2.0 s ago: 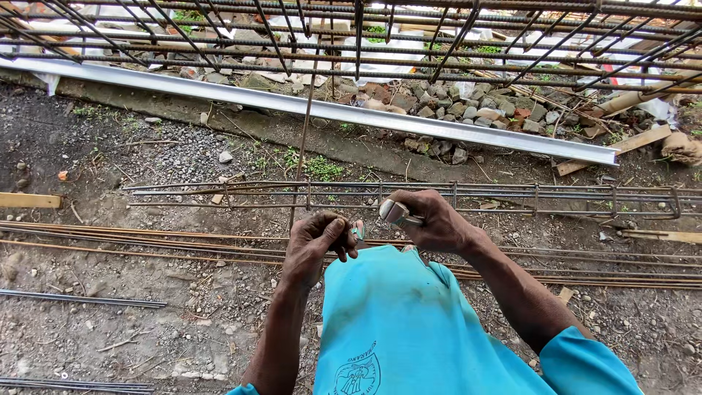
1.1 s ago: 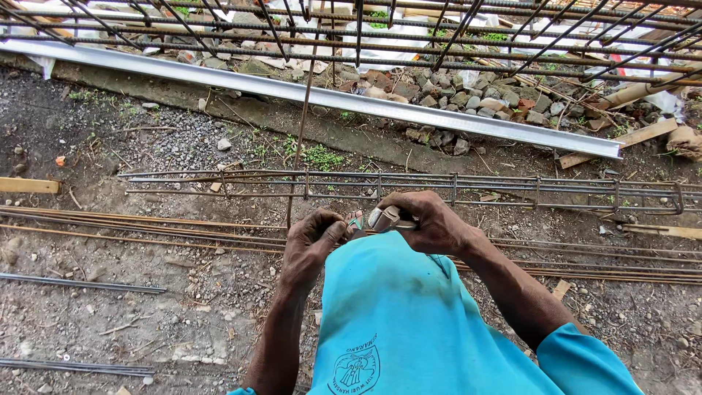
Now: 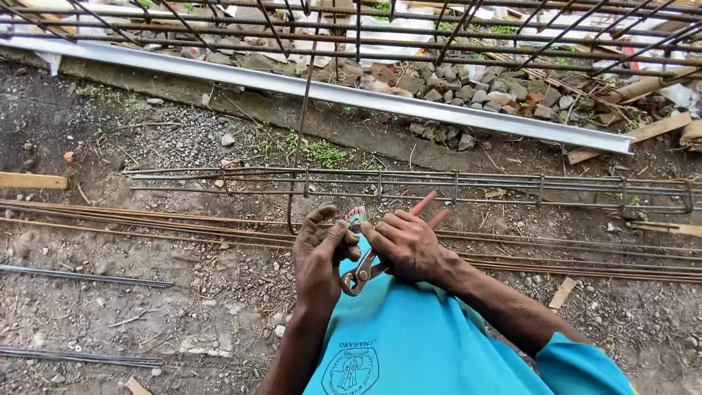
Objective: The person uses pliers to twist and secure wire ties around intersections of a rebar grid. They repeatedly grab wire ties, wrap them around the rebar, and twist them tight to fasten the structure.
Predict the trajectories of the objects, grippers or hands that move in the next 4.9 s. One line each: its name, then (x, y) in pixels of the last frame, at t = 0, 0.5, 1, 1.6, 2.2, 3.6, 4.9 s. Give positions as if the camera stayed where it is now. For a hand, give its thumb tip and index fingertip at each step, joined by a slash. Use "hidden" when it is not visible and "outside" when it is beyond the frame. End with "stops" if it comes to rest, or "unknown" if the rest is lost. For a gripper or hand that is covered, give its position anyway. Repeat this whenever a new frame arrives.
steel pincer pliers with red handles: (381, 252) (396, 250) (403, 231) (424, 189) (398, 210) (427, 218) (401, 197)
thin tie wire: (351, 226) (360, 231) (359, 224) (381, 194) (368, 217) (324, 186) (369, 217)
left hand: (341, 222)/(337, 210) (350, 232)/(354, 227) (357, 217)/(350, 206) (370, 208)/(366, 178) (364, 217)/(362, 210) (306, 174)/(315, 166) (359, 218)/(372, 230)
right hand: (375, 241)/(365, 231) (397, 238)/(376, 238) (399, 218)/(384, 216) (397, 198)/(392, 198) (375, 226)/(378, 229) (432, 214)/(411, 210) (371, 201)/(371, 208)

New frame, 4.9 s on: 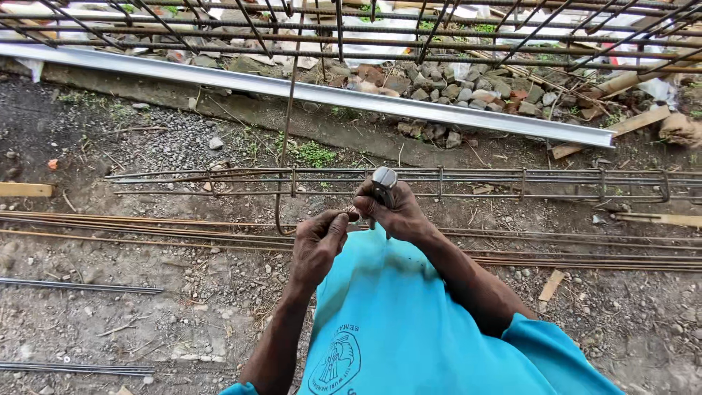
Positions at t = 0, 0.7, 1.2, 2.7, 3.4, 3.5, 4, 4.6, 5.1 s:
steel pincer pliers with red handles: (384, 193) (393, 197) (408, 195) (361, 203) (501, 256) (519, 253) (596, 268) (653, 273) outside
thin tie wire: (353, 214) (361, 205) (368, 209) (327, 155) (460, 196) (482, 199) (577, 213) hidden hidden
left hand: (343, 215)/(356, 226) (355, 209)/(363, 201) (361, 218)/(370, 223) (267, 118)/(287, 119) (443, 155)/(450, 183) (480, 161)/(492, 186) (570, 196)/(581, 193) (646, 202)/(638, 217) (673, 243)/(667, 222)
right hand: (355, 198)/(355, 205) (366, 197)/(367, 202) (377, 195)/(377, 201) (347, 187)/(337, 176) (488, 257)/(484, 245) (517, 249)/(506, 246) (585, 262)/(585, 264) (641, 269)/(644, 253) outside

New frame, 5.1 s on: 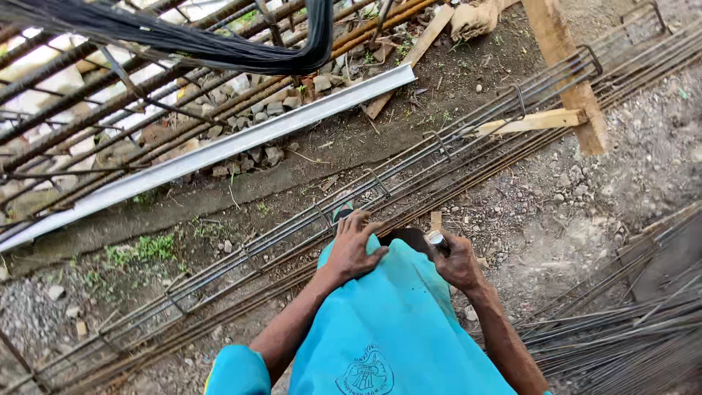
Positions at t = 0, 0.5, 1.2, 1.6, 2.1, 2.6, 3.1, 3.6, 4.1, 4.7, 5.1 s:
steel pincer pliers with red handles: (440, 244) (457, 211) (499, 219) (468, 215) (451, 196) (443, 190) (447, 186) (432, 192) (435, 200) (414, 205) (414, 201)
left hand: (389, 251)/(382, 226) (405, 215)/(374, 188) (385, 192)/(372, 195) (400, 175)/(394, 181) (392, 185)/(392, 183) (392, 184)/(388, 181) (395, 181)/(392, 182) (394, 181)/(394, 182) (400, 181)/(397, 180) (395, 180)/(395, 187) (400, 178)/(403, 186)
right hand: (430, 244)/(429, 248) (443, 213)/(438, 211) (497, 228)/(491, 224) (469, 221)/(461, 219) (437, 207)/(425, 194) (427, 202)/(414, 188) (430, 196)/(421, 192) (422, 193)/(412, 185) (410, 187)/(416, 195) (400, 182)/(402, 193) (395, 184)/(401, 199)

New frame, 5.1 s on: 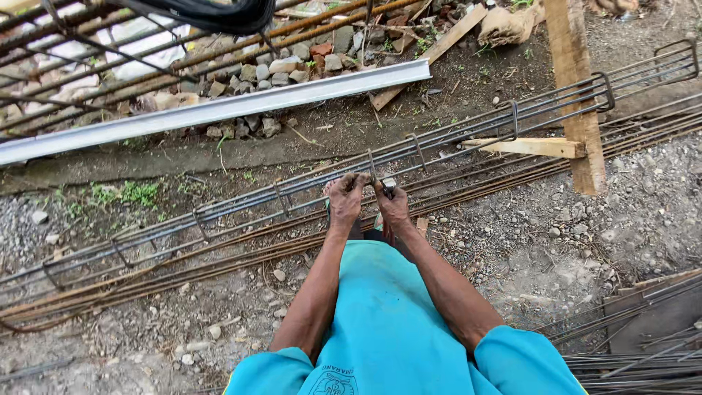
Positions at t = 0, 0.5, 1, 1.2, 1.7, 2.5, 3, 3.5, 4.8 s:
steel pincer pliers with red handles: (387, 200) (387, 198) (388, 193) (385, 188) (381, 185) (385, 186) stops
left hand: (367, 172)/(369, 182) (369, 179)/(369, 177) (377, 187)/(382, 184) (374, 178)/(379, 178) (379, 174)/(368, 177) (379, 175)/(367, 179) (376, 174)/(363, 176) (374, 176)/(358, 178) (351, 200)/(371, 182)

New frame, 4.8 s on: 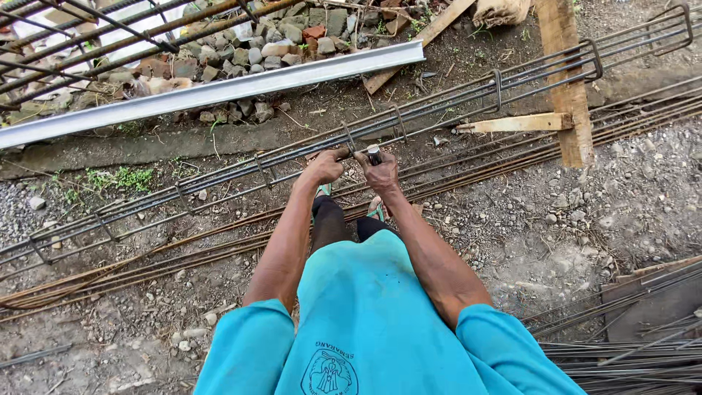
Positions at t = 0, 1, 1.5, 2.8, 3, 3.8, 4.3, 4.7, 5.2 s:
steel pincer pliers with red handles: (375, 158) (375, 156) (374, 154) (366, 165) (376, 176) (352, 204) (366, 193) (381, 201) (370, 201)
left hand: (334, 173)/(355, 155) (349, 152)/(347, 166) (346, 156)/(352, 151) (357, 148)/(350, 157) (357, 144)/(354, 157) (358, 150)/(358, 158) (362, 151)/(356, 160) (364, 161)/(349, 150) (344, 179)/(347, 167)
right hand: (354, 153)/(363, 164) (357, 152)/(363, 163) (355, 152)/(363, 162) (357, 166)/(356, 169) (360, 170)/(363, 174) (341, 177)/(343, 177) (349, 186)/(347, 183) (372, 200)/(374, 195) (366, 209)/(362, 193)

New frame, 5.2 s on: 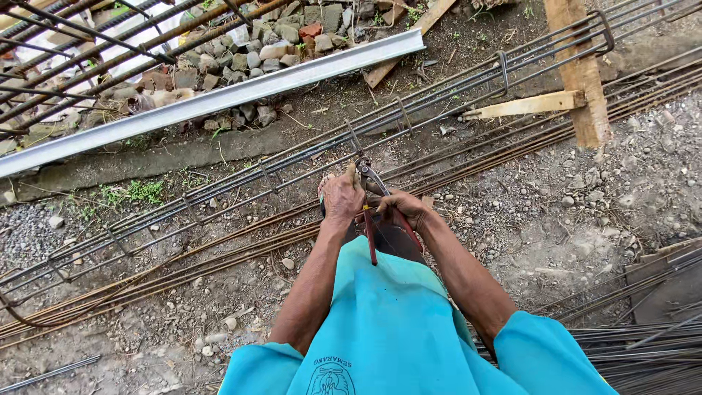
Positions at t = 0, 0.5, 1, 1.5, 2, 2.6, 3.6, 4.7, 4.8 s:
steel pincer pliers with red handles: (377, 200) (379, 203) (380, 205) (380, 201) (382, 198) (452, 186) (438, 178) (512, 150) (506, 146)
thin tie wire: (359, 161) (363, 160) (364, 165) (363, 160) (365, 163) (446, 162) (418, 164) (452, 118) (451, 123)
left hand: (350, 180)/(352, 167) (387, 188)/(365, 179) (377, 161)/(387, 173) (386, 164)/(390, 183) (393, 165)/(392, 179) (442, 169)/(445, 160) (408, 163)/(420, 159) (455, 103)/(443, 116) (455, 118)/(446, 116)
right hand: (374, 209)/(369, 193) (367, 212)/(363, 199) (378, 232)/(376, 229) (380, 233)/(381, 227) (378, 230)/(381, 234) (435, 204)/(428, 201) (418, 178)/(415, 187) (502, 153)/(493, 138) (495, 146)/(488, 135)

